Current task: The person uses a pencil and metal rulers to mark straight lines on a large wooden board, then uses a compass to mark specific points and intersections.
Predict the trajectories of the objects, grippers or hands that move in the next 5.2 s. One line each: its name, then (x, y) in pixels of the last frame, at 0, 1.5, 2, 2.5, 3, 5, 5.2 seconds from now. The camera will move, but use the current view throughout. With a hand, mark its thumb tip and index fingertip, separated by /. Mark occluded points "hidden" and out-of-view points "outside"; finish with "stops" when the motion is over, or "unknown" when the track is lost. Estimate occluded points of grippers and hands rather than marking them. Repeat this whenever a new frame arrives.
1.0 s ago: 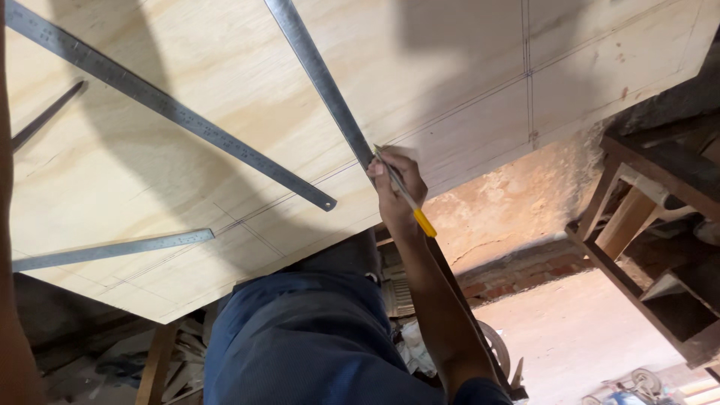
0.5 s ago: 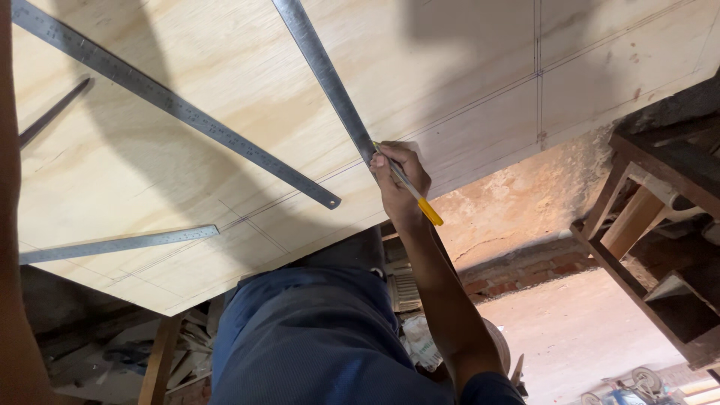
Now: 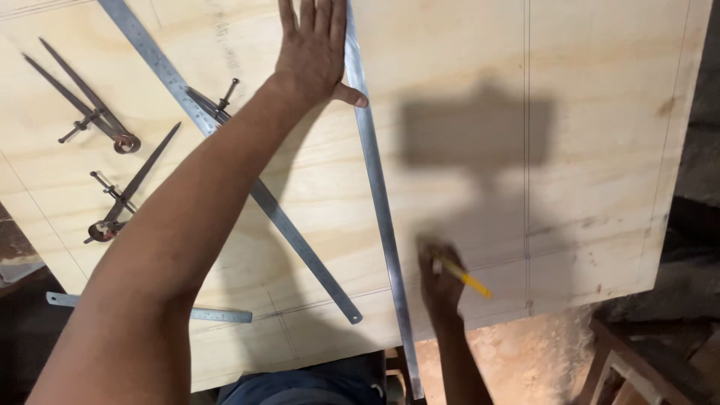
pen with yellow cap: (459, 273) (403, 79) (413, 176) (421, 265) (381, 289) (424, 206) (441, 357)
long steel ruler: (372, 163) (370, 143) (370, 147) (373, 156) (382, 206) (394, 268) (377, 264)
left hand: (363, 103)/outside (365, 109)/outside (366, 109)/outside (360, 108)/(326, 45) unknown
right hand: (422, 240)/(422, 237) (380, 72)/(390, 75) (364, 13)/(373, 17) (400, 255)/(403, 245) (378, 317)/(394, 315) (412, 229)/(414, 221) (432, 322)/(431, 311)

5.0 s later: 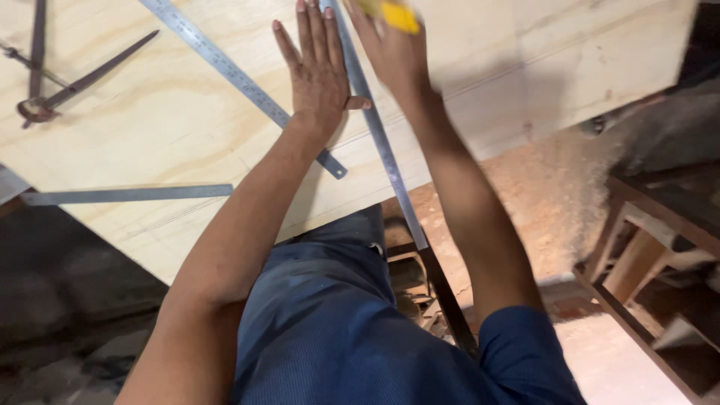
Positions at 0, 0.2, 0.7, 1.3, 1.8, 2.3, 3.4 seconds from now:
pen with yellow cap: (385, 10) (432, 194) (468, 231) (475, 240) (486, 196) (417, 163) outside
long steel ruler: (363, 99) (345, 98) (377, 55) (425, 5) outside (486, 25) (486, 25)
medium steel ruler: (219, 60) (219, 60) (250, 25) (389, 4) stops
short steel ruler: (127, 195) (127, 195) (127, 195) (127, 195) (285, 155) (351, 77) hidden
left hand: (371, 102)/(327, 9) (366, 130)/(323, 52) (332, 165)/(275, 111) (303, 181)/(251, 154) (343, 196)/(302, 158) (369, 144)/(360, 93) outside
right hand: (376, 46)/(378, 36) (419, 161)/(417, 150) (446, 208)/(437, 209) (468, 222)/(468, 218) (480, 178)/(490, 169) (394, 145)/(411, 122) outside

